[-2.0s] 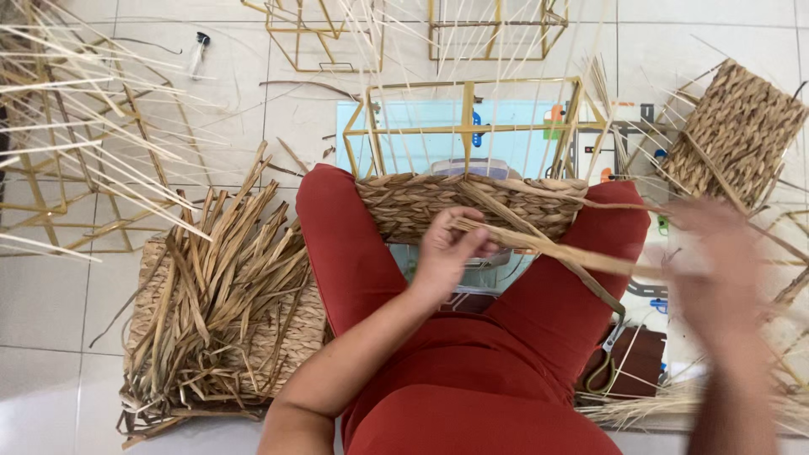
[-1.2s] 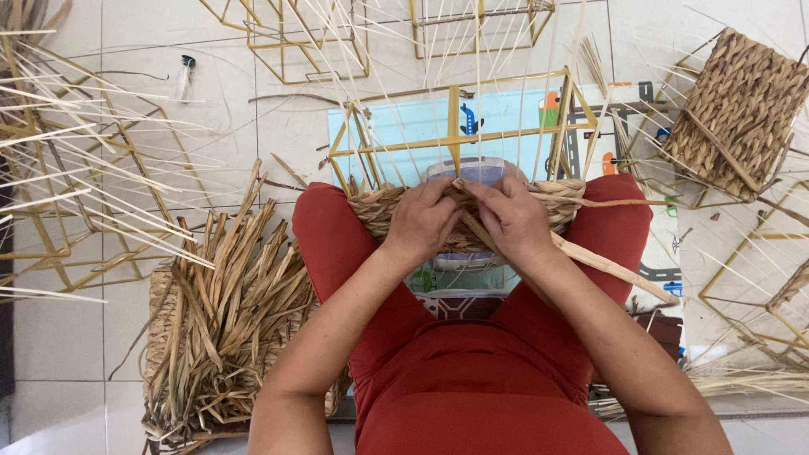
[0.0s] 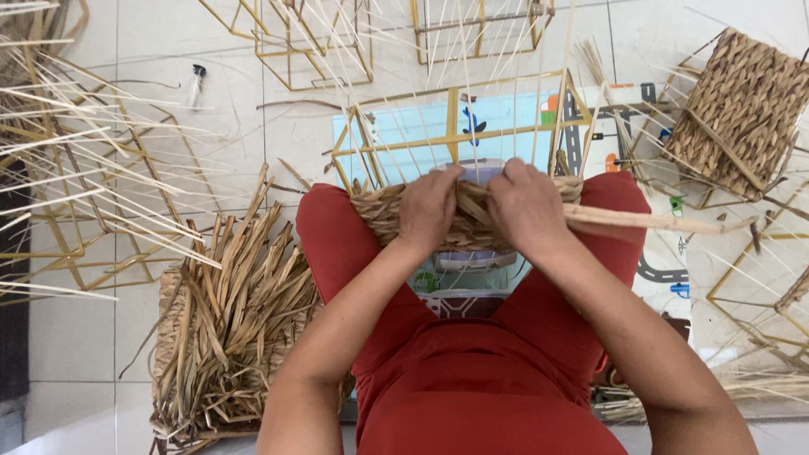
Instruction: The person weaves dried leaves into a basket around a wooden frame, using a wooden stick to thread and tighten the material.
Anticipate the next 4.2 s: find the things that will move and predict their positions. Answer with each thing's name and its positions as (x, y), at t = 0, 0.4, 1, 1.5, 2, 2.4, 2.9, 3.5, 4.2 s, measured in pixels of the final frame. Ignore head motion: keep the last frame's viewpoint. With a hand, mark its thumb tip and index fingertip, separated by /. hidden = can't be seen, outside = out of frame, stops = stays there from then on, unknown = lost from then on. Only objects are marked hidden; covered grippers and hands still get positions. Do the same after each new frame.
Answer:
partly woven basket on a gold frame: (460, 174) (452, 173) (446, 169) (450, 170) (453, 167) (453, 167) (449, 165) (444, 169) (443, 170)
pale dried leaf strip: (613, 217) (592, 222) (553, 238) (543, 258) (530, 236) (626, 119) (582, 134) (633, 205) (614, 199)
brown dried leaf strip: hidden (483, 212) (583, 250) (634, 210) (608, 202) (650, 205) (591, 217) (546, 226) (618, 118)
left hand: (451, 187)/(457, 171) (456, 183)/(463, 178) (453, 191)/(455, 180) (462, 187)/(466, 182) (476, 178)/(480, 175) (482, 176)/(478, 168) (481, 171)/(478, 169) (484, 174)/(487, 166) (496, 179)/(488, 170)
right hand: (492, 196)/(498, 191) (496, 235)/(506, 225) (462, 180)/(459, 150) (527, 187)/(516, 177) (515, 235)/(525, 220) (509, 195)/(506, 191) (514, 182)/(495, 193) (534, 192)/(540, 187) (528, 176)/(526, 167)

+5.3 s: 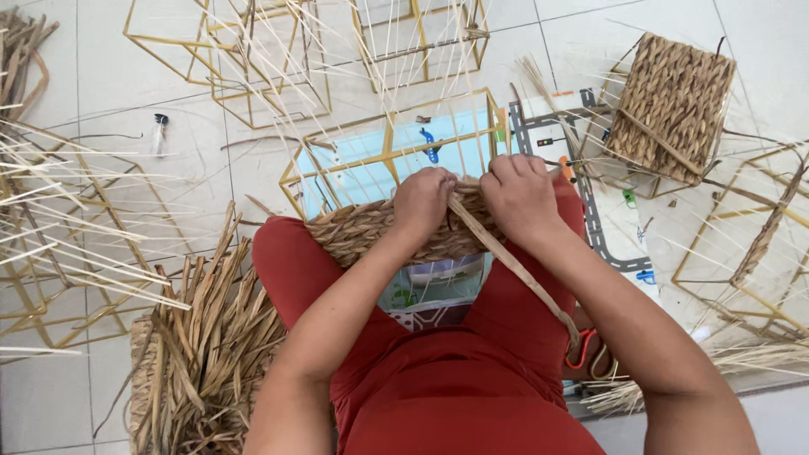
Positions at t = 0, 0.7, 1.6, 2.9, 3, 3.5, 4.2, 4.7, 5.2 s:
pale dried leaf strip: (512, 263) (474, 203) (542, 149) hidden hidden (518, 190) (494, 211) (610, 122) (604, 147)
brown dried leaf strip: hidden (532, 176) hidden (544, 148) (542, 151) (557, 132) (544, 186) (598, 193) (535, 233)
left hand: (453, 180)/(453, 179) (463, 174)/(463, 169) (461, 180)/(461, 173) (480, 177)/(479, 176) (481, 178)/(475, 174) (487, 168)/(480, 173) (486, 165)/(483, 159) (499, 179)/(494, 175) (496, 184)/(490, 180)
right hand: (490, 184)/(494, 182) (485, 223)/(495, 216) (504, 178)/(482, 194) (503, 171)/(513, 176) (498, 188)/(495, 184) (530, 175)/(501, 187) (503, 229)/(516, 212) (520, 180)/(523, 181) (520, 169)/(516, 154)

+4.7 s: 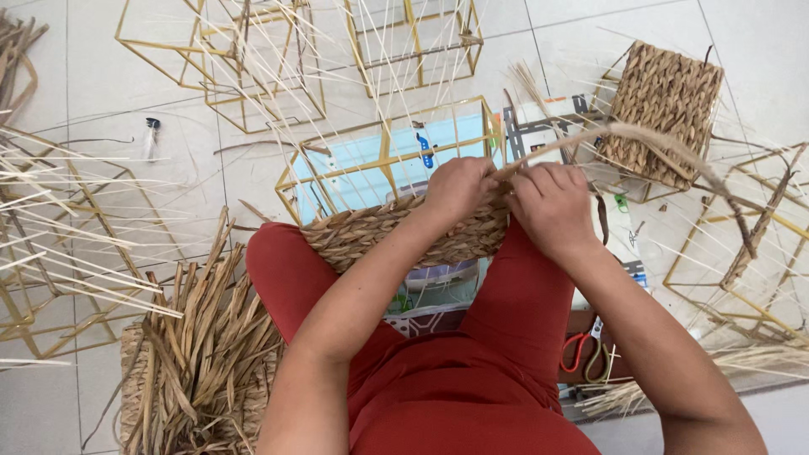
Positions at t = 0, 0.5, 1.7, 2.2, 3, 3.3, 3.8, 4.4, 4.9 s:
pale dried leaf strip: (604, 130) (600, 154) (539, 253) (574, 160) (524, 128) (531, 144) (583, 132) (506, 210) (429, 306)
brown dried leaf strip: (594, 200) (533, 238) (530, 236) (536, 241) (537, 235) (539, 242) (547, 238) (543, 226) (562, 202)
left hand: (496, 185)/(491, 181) (493, 190)/(487, 186) (488, 183)/(488, 168) (491, 187)/(495, 173) (492, 179)/(492, 139) (499, 186)/(494, 175) (494, 187)/(493, 168) (501, 193)/(497, 176) (477, 190)/(488, 171)
right hand: (517, 186)/(521, 187) (517, 176)/(513, 160) (502, 158)/(502, 144) (512, 161)/(507, 152) (545, 122)/(540, 100) (549, 113)/(538, 125) (629, 89)/(618, 99) (481, 250)/(477, 250) (498, 186)/(501, 174)

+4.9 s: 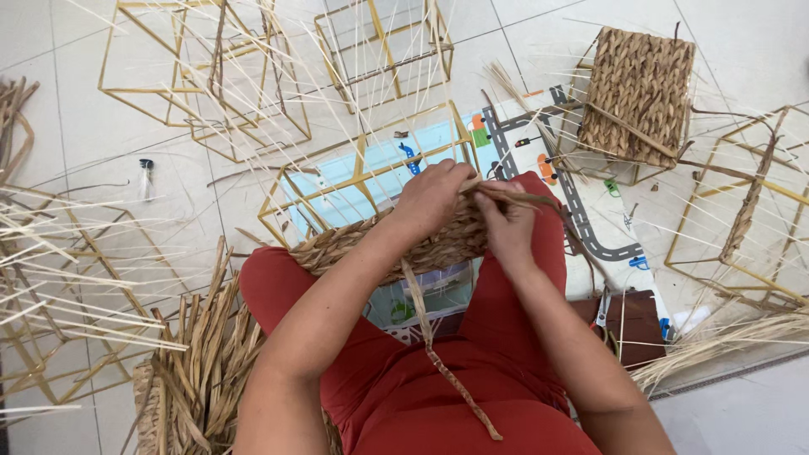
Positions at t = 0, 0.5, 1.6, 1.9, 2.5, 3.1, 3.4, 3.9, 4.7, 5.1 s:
pale dried leaf strip: (422, 316) (418, 318) (445, 323) (445, 323) (438, 325) (398, 209) (383, 166) (423, 239) (364, 244) (346, 251)
brown dried leaf strip: (544, 202) (560, 185) (477, 87) (462, 101) (459, 187) (456, 275) (461, 291) (461, 291) (461, 291) (417, 231)
left hand: (462, 196)/(471, 177) (458, 191)/(473, 173) (483, 163)/(463, 146) (476, 187)/(473, 183) (468, 194)/(470, 185) (481, 222)/(484, 208) (466, 179)/(467, 153) (466, 212)/(474, 175) (491, 233)/(445, 179) (430, 196)/(431, 190)
right hand: (483, 190)/(485, 178) (496, 176)/(499, 173) (484, 158)/(479, 172) (501, 154)/(497, 157) (428, 272)/(418, 262) (475, 170)/(482, 165) (482, 175)/(484, 165) (468, 179)/(473, 175) (465, 171)/(461, 166) (462, 176)/(460, 172)

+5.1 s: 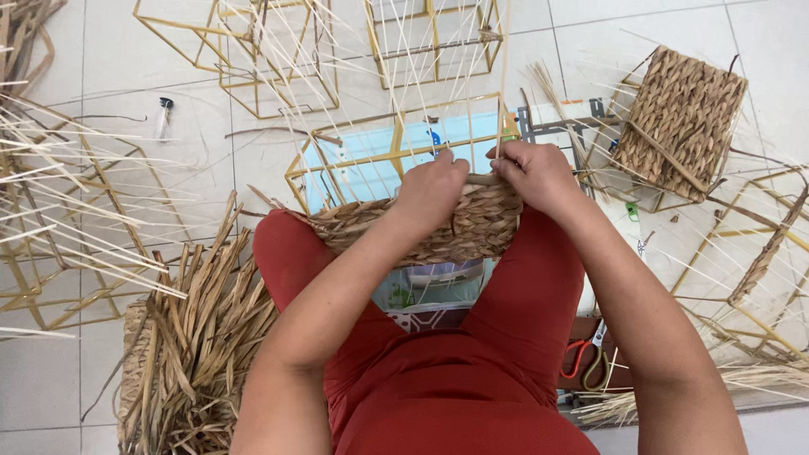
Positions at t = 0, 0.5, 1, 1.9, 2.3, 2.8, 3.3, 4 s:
partly woven basket on a gold frame: (404, 183) (406, 173) (408, 178) (405, 183) (411, 181) (416, 184) (427, 178) (427, 178)
pale dried leaf strip: (360, 222) (366, 216) (456, 241) (464, 214) (454, 228) (441, 245) (420, 269) (420, 269)
brown dried leaf strip: (452, 209) (409, 127) (412, 245) hidden hidden hidden hidden hidden
left hand: (456, 179)/(458, 173) (460, 198)/(463, 185) (484, 187)/(476, 192) (477, 194)/(463, 182) (488, 189)/(484, 186) (418, 233)/(417, 240) (225, 316)/(228, 313) (284, 284)/(282, 275)
right hand: (494, 163)/(491, 158) (482, 168)/(490, 161) (497, 184)/(495, 172) (482, 179)/(479, 173) (501, 173)/(500, 167) (508, 165)/(510, 165) (555, 179)/(550, 173) (454, 210)/(445, 190)

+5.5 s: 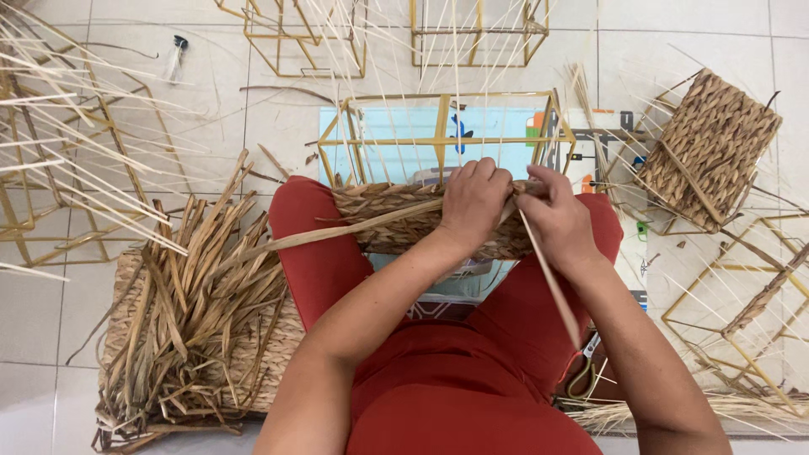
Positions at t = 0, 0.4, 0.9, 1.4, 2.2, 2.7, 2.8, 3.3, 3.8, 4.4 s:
pale dried leaf strip: (550, 278) (512, 207) hidden hidden hidden hidden hidden hidden hidden hidden
long tan dried leaf strip: (341, 231) (357, 249) (325, 258) (397, 203) (359, 189) (333, 179) (345, 161) (372, 107) (362, 185) (341, 187)
left hand: (511, 195)/(507, 183) (504, 240)/(494, 216) (477, 179)/(477, 168) (501, 176)/(502, 174) (471, 211)/(467, 193) (458, 182)/(460, 175) (466, 199)/(471, 190) (477, 189)/(480, 193) (460, 207)/(455, 188) (439, 185)/(447, 174)
right hand: (523, 203)/(521, 195) (523, 169)/(524, 166) (499, 182)/(510, 177) (511, 187)/(516, 182) (502, 175)/(496, 169) (480, 187)/(486, 174) (484, 181)/(489, 174) (493, 182)/(495, 173) (485, 174)/(483, 166) (471, 188)/(471, 175)

